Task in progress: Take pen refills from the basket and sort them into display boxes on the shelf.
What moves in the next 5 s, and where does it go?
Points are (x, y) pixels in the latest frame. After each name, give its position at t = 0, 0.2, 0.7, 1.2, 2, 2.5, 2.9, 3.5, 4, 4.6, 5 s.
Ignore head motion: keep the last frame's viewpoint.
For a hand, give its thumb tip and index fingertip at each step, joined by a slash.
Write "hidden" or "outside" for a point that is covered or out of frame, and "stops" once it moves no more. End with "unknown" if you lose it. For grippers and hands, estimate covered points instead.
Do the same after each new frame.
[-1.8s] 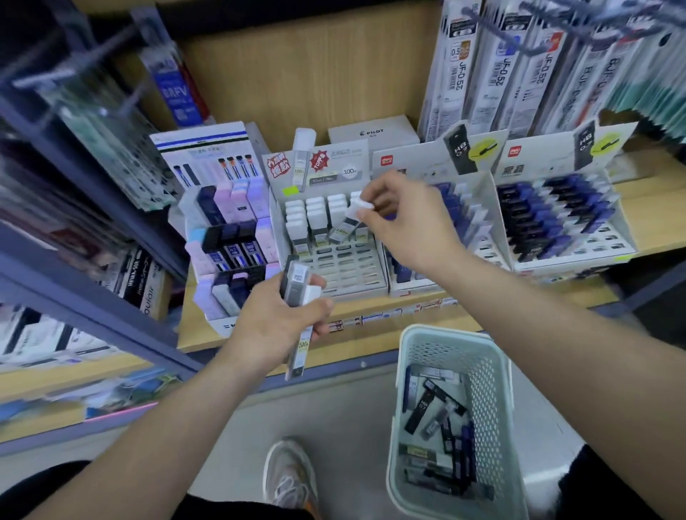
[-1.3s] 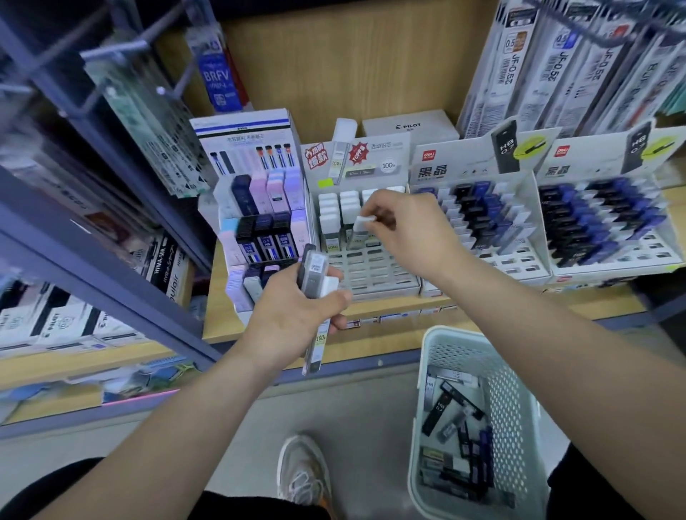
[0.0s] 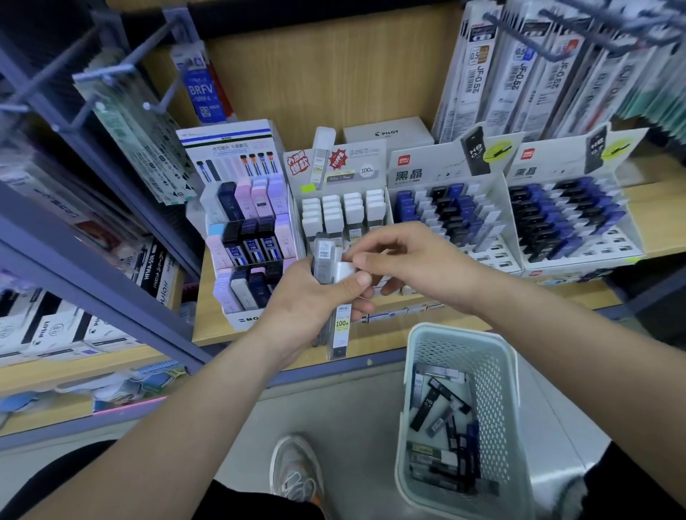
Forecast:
white-capped lead refill case: (342, 311) (372, 319) (427, 260) (372, 222) (357, 227) hidden hidden hidden hidden hidden hidden
translucent grey lead refill case: (324, 263) (359, 268) (378, 278) (308, 281) (308, 279) (325, 281) (357, 269) (415, 248) (508, 230) (504, 242) hidden
white-capped lead refill case: hidden hidden hidden hidden hidden hidden hidden (382, 274) (421, 274) (426, 272) (433, 277)
white-capped lead refill case: hidden hidden hidden hidden hidden hidden hidden (373, 274) (414, 274) (418, 272) (424, 274)
black lead refill case: hidden hidden hidden hidden hidden hidden (343, 266) (368, 262) (408, 265) (411, 268) (418, 269)
left hand: (370, 277)/(364, 273) (401, 290)/(397, 284) (418, 296)/(409, 286) (338, 293)/(330, 283) (339, 292)/(330, 280) (359, 293)/(345, 288) (384, 285)/(367, 284) (410, 275)/(396, 275) (433, 281)/(431, 270) (435, 275)/(440, 273) (450, 274)/(441, 270)
right hand: (355, 258)/(344, 260) (382, 276)/(381, 275) (451, 232)/(446, 223) (379, 209)/(377, 204) (369, 218)/(357, 211) (320, 269)/(331, 261) (357, 248)/(372, 247) (427, 232)/(424, 213) (521, 210)/(521, 201) (525, 226)/(515, 220) (483, 232)/(480, 235)

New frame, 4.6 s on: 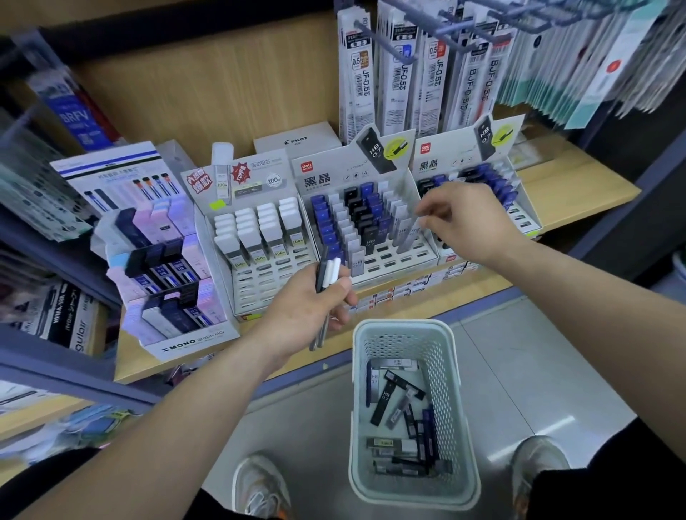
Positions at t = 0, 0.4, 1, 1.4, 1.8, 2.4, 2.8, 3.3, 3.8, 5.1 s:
white-capped lead refill case: (336, 273) (340, 278) (360, 277) (318, 225) (306, 232) (300, 233) (294, 232) hidden hidden hidden
white-capped lead refill case: (328, 274) (331, 276) (331, 281) (281, 287) (260, 293) (253, 309) (249, 309) (249, 277) (253, 264) (235, 256)
black lead refill case: (320, 272) (324, 272) (322, 275) (268, 286) (243, 290) (236, 293) (230, 288) (217, 280) (220, 287) (198, 307)
left hand: (344, 276)/(350, 273) (352, 274)/(348, 269) (347, 278)/(354, 281) (290, 292)/(297, 288) (261, 297)/(258, 282) (255, 295)/(256, 287) (250, 289)/(255, 280) (229, 276)/(246, 279) (233, 288)/(245, 288) (206, 311)/(215, 311)
right hand: (424, 217)/(416, 212) (380, 229)/(379, 232) (369, 235)/(377, 233) (327, 211)/(327, 206) (302, 221)/(302, 219) (298, 218)/(292, 210) (284, 221)/(279, 217) (258, 250)/(251, 243) (244, 232)/(253, 231) (233, 245)/(222, 239)

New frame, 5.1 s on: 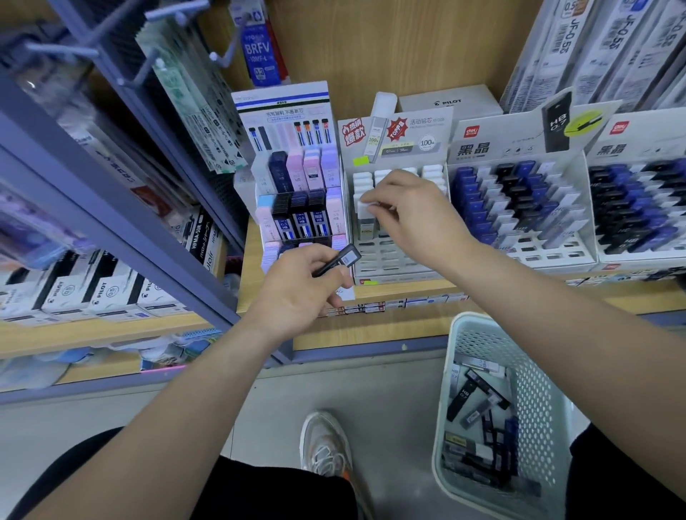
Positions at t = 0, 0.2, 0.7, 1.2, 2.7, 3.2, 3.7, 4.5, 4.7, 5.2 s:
black lead refill case: (336, 262) (337, 260) (383, 244) (537, 239) outside hidden hidden hidden hidden hidden
bunch of lead refill cases: (468, 456) (468, 456) (468, 456) (468, 456) (468, 456) (468, 456) (468, 456) (492, 464) (492, 466) (497, 470)
left hand: (342, 267)/(350, 269) (342, 264)/(351, 265) (397, 248)/(402, 235) (545, 260)/(544, 245) (646, 287)/(640, 257) (531, 354)/(527, 332) (497, 427)/(496, 398) (490, 480)/(481, 442) (493, 479)/(483, 447) (497, 483)/(486, 454)
right hand: (374, 205)/(362, 197) (370, 211)/(354, 199) (401, 223)/(409, 239) (557, 222)/(559, 208) outside (632, 355)/(636, 344) (556, 440)/(564, 447) (560, 432)/(570, 437) (561, 432)/(571, 438) (559, 436)/(571, 443)

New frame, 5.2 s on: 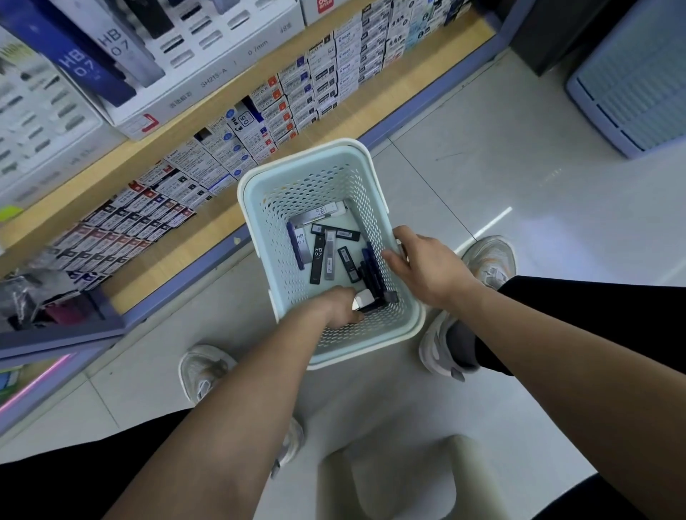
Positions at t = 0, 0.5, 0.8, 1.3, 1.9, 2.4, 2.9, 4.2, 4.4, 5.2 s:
pale green plastic basket: (330, 253) (326, 261) (341, 265) stops
bunch of lead refill cases: (366, 300) (371, 308) (362, 271) (335, 249) (220, 253) (237, 250) (240, 251) (242, 251) (243, 249) (185, 237)
black HB 0.7 lead case: (317, 258) (317, 258) (317, 258) (317, 258) (317, 258) (320, 281) (320, 261) (304, 244) (306, 242) (309, 216)
translucent grey lead refill case: hidden hidden hidden (342, 277) (286, 278) (249, 278) (253, 280) (256, 279) (254, 279) (223, 298)
blue lead refill case: (296, 246) (296, 246) (296, 246) (296, 246) (296, 246) (296, 246) (296, 246) (295, 255) (298, 254) (265, 237)
left hand: (364, 314)/(354, 292) (366, 320)/(360, 295) (362, 285)/(359, 276) (359, 256)/(355, 244) (256, 251)/(238, 249) (266, 255)/(258, 256) (267, 254)/(260, 260) (271, 251)/(270, 252) (270, 251)/(264, 256) (275, 242)/(265, 249)
right hand: (384, 250)/(398, 249) (381, 256)/(396, 253) (384, 248)/(392, 226) (352, 239)/(350, 233) (323, 251)/(324, 242) (306, 267)/(318, 256) (320, 263)/(325, 262) (293, 244)/(295, 253) (290, 242)/(298, 249) (235, 216)/(275, 237)

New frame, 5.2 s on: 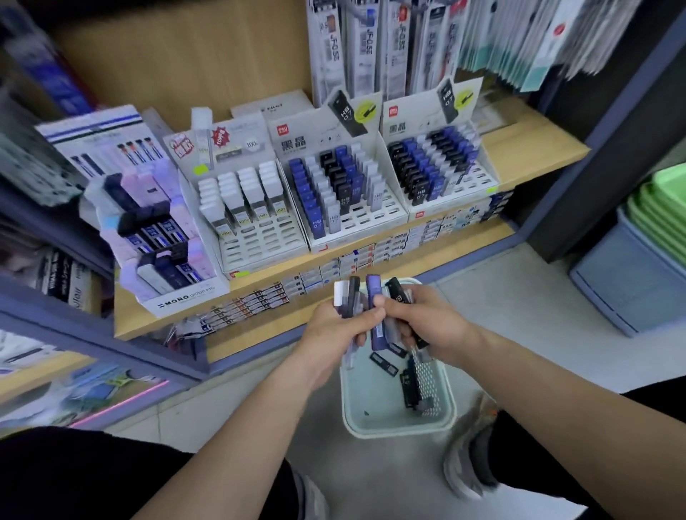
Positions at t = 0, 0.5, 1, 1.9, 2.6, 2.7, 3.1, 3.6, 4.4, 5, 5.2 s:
bunch of lead refill cases: (347, 300) (361, 307) (369, 303) (359, 305) (339, 286) (338, 285) (326, 280) (354, 301) (350, 298) (332, 268) (316, 264)
black HB 0.7 lead case: (403, 306) (427, 307) (417, 305) (395, 315) (366, 294) (366, 291) (352, 283) (374, 317) (356, 307) (337, 283) (315, 284)
translucent grey lead refill case: hidden (442, 328) (431, 322) (425, 329) (416, 352) (409, 364) (416, 371) (424, 337) (416, 330) (415, 257) (419, 228)
translucent grey lead refill case: (349, 338) (364, 339) (374, 355) (370, 355) (352, 333) (354, 331) (364, 343) (381, 304) (367, 305) (354, 279) (333, 281)
blue lead refill case: (376, 312) (378, 317) (383, 311) (370, 306) (347, 293) (347, 293) (337, 289) hidden hidden hidden hidden
left hand: (385, 314)/(377, 317) (388, 309)/(393, 304) (400, 307)/(401, 307) (385, 306)/(388, 305) (356, 282)/(358, 285) (355, 278)/(356, 283) (342, 272)/(345, 278) (372, 297)/(374, 294) (376, 300)/(367, 294) (368, 276)/(354, 262) (349, 277)/(334, 265)
right hand: (371, 297)/(385, 312) (390, 298)/(393, 309) (390, 294)/(395, 306) (393, 306)/(392, 307) (381, 325)/(379, 333) (365, 341)/(365, 345) (370, 364)/(381, 366) (384, 309)/(384, 298) (399, 295)/(383, 304) (401, 227)/(377, 230) (403, 197)/(385, 191)

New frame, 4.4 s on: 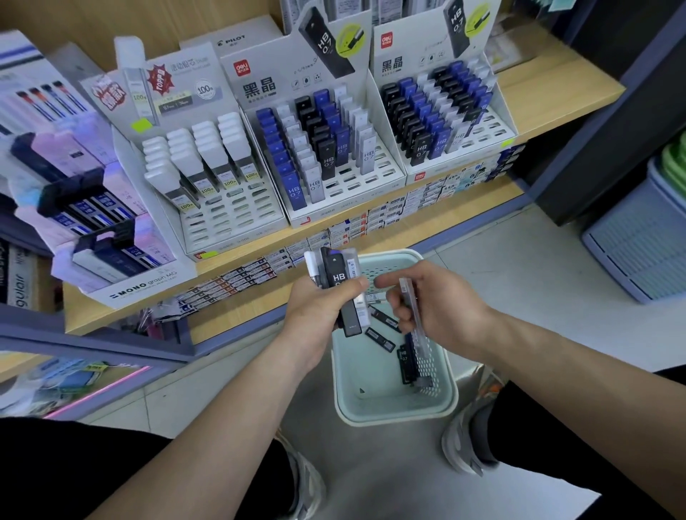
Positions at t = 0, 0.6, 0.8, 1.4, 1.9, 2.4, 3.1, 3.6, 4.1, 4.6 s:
bunch of lead refill cases: (337, 282) (309, 254) (286, 250) (283, 231) (282, 229) (288, 224) (264, 207) (270, 199) (278, 183) (272, 183)
black HB 0.7 lead case: (343, 293) (315, 272) (287, 275) (288, 253) (287, 248) (300, 244) (275, 224) (280, 218) (285, 207) (281, 204)
translucent grey lead refill case: (414, 317) (413, 236) (419, 199) (376, 155) (367, 153) stops
translucent grey lead refill case: (357, 289) (336, 266) (310, 270) (308, 247) (307, 240) (324, 221) (337, 209) (381, 153) (371, 83) (365, 97)
left hand: (367, 283)/(357, 276) (354, 262)/(336, 244) (329, 265)/(311, 249) (328, 238)/(307, 231) (321, 230)/(310, 222) (330, 224)/(329, 211) (299, 208)/(293, 206) (306, 198)/(297, 197) (315, 185)/(296, 178) (308, 181)/(296, 182)
right hand: (395, 278)/(376, 287) (395, 197)/(365, 202) (398, 158)/(374, 149) (383, 136)/(387, 126) (370, 142)/(362, 131) (313, 182)/(330, 183) (345, 216)/(344, 198) (383, 119)/(385, 106) (380, 77)/(381, 69) (368, 86)/(363, 84)

